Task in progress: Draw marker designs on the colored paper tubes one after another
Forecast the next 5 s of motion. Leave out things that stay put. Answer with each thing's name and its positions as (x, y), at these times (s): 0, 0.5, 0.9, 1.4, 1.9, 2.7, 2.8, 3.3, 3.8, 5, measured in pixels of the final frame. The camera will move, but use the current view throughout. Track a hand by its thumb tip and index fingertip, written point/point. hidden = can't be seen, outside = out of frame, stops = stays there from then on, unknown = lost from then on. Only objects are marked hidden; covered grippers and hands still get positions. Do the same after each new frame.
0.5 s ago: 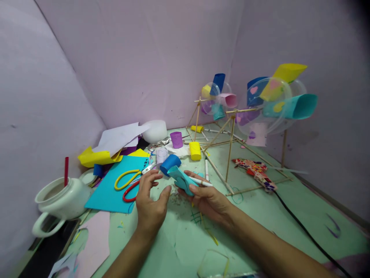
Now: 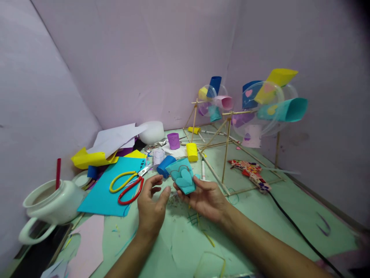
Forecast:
teal paper tube: (182, 175) (179, 178) (185, 170) (176, 183) (175, 189) (178, 191) (183, 179) (177, 180) (183, 185) (176, 190)
white marker with orange tip: (198, 183) (200, 184) (197, 183) (194, 182) (192, 183) (196, 185) (203, 181) (199, 186) (206, 184) (209, 185)
teal paper heart cutout: (184, 179) (170, 183) (157, 186) stops
left hand: (170, 185)/(163, 178) (181, 190)/(177, 178) (165, 182)/(162, 176) (157, 183)/(156, 180) (163, 199)/(168, 191) (172, 205)/(178, 195) (166, 194)/(163, 177) (187, 195)/(182, 181) (185, 197)/(183, 185) (183, 195)/(178, 189)
right hand: (192, 176)/(185, 174) (182, 193)/(188, 171) (194, 171)/(188, 171) (184, 193)/(183, 175) (184, 203)/(180, 179) (182, 203)/(183, 182) (187, 188)/(189, 174) (184, 190)/(190, 179) (186, 186)/(193, 179) (195, 181)/(191, 188)

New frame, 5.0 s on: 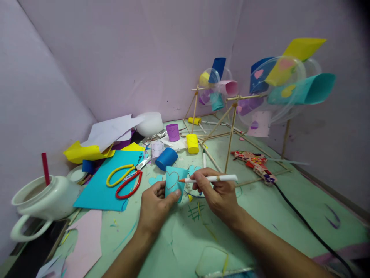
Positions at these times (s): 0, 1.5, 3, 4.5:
teal paper tube: (175, 184) (181, 185) (184, 183) (183, 187)
white marker with orange tip: (210, 179) (200, 175) (201, 169) (216, 172)
left hand: (182, 189)/(177, 183) (189, 195)/(187, 187) (183, 188)/(188, 183) (193, 199)/(191, 193)
right hand: (195, 175)/(191, 182) (181, 188)/(187, 167) (185, 183)/(188, 158) (199, 166)/(201, 156)

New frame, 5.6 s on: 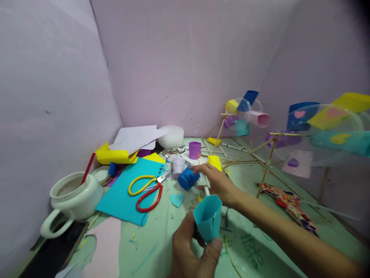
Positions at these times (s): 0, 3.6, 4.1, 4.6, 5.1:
teal paper tube: (208, 219) hidden hidden (202, 208) (182, 192)
white marker with orange tip: (206, 188) (203, 134) (200, 145) (213, 151) (234, 157)
blue paper tube: (188, 178) (169, 166) stops
purple paper tube: (195, 150) (192, 142) (186, 171) stops
yellow paper tube: (214, 163) (214, 163) (214, 163) (214, 163) (218, 174)
right hand: (201, 188)/(193, 176) (198, 138)/(200, 133) (196, 152)/(195, 145) (205, 151)/(206, 149) (223, 154)/(230, 154)

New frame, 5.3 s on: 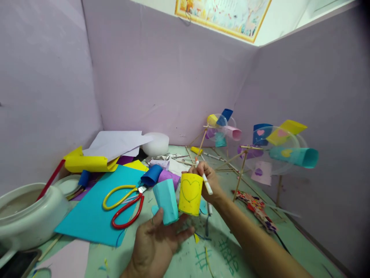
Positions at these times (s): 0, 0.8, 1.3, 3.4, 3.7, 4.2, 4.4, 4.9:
teal paper tube: (166, 202) (189, 216) (177, 204) (204, 199) (202, 202) (194, 212) (193, 209) (193, 206)
white marker with orange tip: (205, 179) (218, 198) (204, 168) (216, 206) (215, 208) (206, 212) (204, 208) (204, 208)
blue paper tube: (152, 175) (152, 175) (152, 175) hidden (135, 178) stops
purple paper tube: (170, 178) (170, 178) (170, 178) (170, 178) (170, 178) (159, 185) (159, 185) (160, 195)
yellow paper tube: (190, 194) (200, 201) (195, 171) (200, 186) stops
left hand: (165, 205)/(174, 206) (194, 225)/(190, 209) (183, 214)/(175, 203) unknown
right hand: (194, 175)/(202, 176) (203, 205)/(215, 198) (197, 172)/(200, 169) (202, 206)/(213, 201) (200, 209)/(211, 203) (195, 220)/(203, 208) (193, 217)/(201, 206) (192, 215)/(201, 204)

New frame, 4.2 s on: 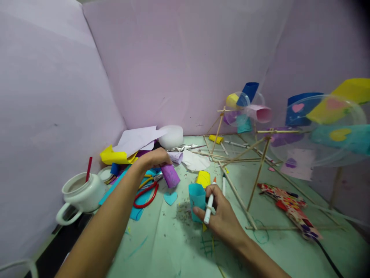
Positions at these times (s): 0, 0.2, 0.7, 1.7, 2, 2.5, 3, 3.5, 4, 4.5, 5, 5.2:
teal paper tube: (197, 202) (198, 199) (198, 197) (200, 195) (199, 196) (197, 198) (204, 195) (196, 200) (195, 204) (199, 205) (209, 196) (207, 198)
white marker with orange tip: (210, 204) (210, 200) (210, 199) (214, 198) (212, 199) (209, 201) (218, 198) (213, 208) (213, 205) (217, 202) (228, 192) (226, 194)
purple paper tube: (171, 175) (172, 175) (169, 184) (173, 185) (176, 180) (177, 180) stops
left hand: (173, 159)/(171, 158) (176, 160)/(174, 159) (175, 167)/(166, 171) (169, 177)/(167, 176) (176, 169)/(171, 172) (179, 161)/(181, 165) (183, 183)/(180, 184) (206, 220)/(200, 197) (208, 222)/(204, 206) (202, 216)/(205, 205) (184, 197)/(183, 197) (186, 197)/(184, 199)
right hand: (197, 209)/(207, 200) (197, 207)/(206, 197) (197, 205)/(207, 196) (200, 203)/(210, 194) (199, 204)/(209, 195) (195, 207)/(206, 197) (199, 199)/(214, 194) (196, 213)/(212, 203) (195, 208)/(210, 201) (199, 200)/(213, 198) (212, 188)/(221, 191) (212, 189)/(220, 192)

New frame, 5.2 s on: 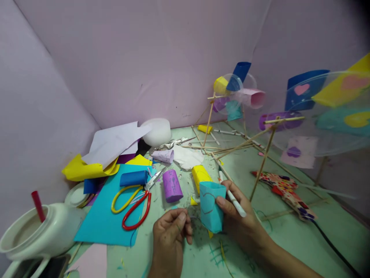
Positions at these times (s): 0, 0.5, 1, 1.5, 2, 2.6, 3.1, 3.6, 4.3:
teal paper tube: (212, 206) (211, 205) (208, 212) (206, 215) (201, 219) (197, 215) (205, 230) (214, 223) (212, 227)
white marker with orange tip: (234, 198) (232, 198) (230, 203) (227, 218) (219, 207) (249, 200) (237, 208) (232, 205) (228, 209)
left hand: (189, 214)/(186, 213) (185, 215)/(183, 233) (185, 214)/(181, 246) (219, 237)/(208, 203) (210, 229)/(204, 208) (201, 225)/(204, 222) (201, 235)/(206, 239) (222, 238)/(215, 225) unknown
right hand: (218, 197)/(224, 194) (217, 198)/(224, 195) (215, 206)/(220, 200) (205, 224)/(219, 212) (203, 216)/(213, 201) (238, 193)/(230, 193) (229, 225)/(219, 198) (217, 220)/(222, 197) (207, 221)/(219, 201)

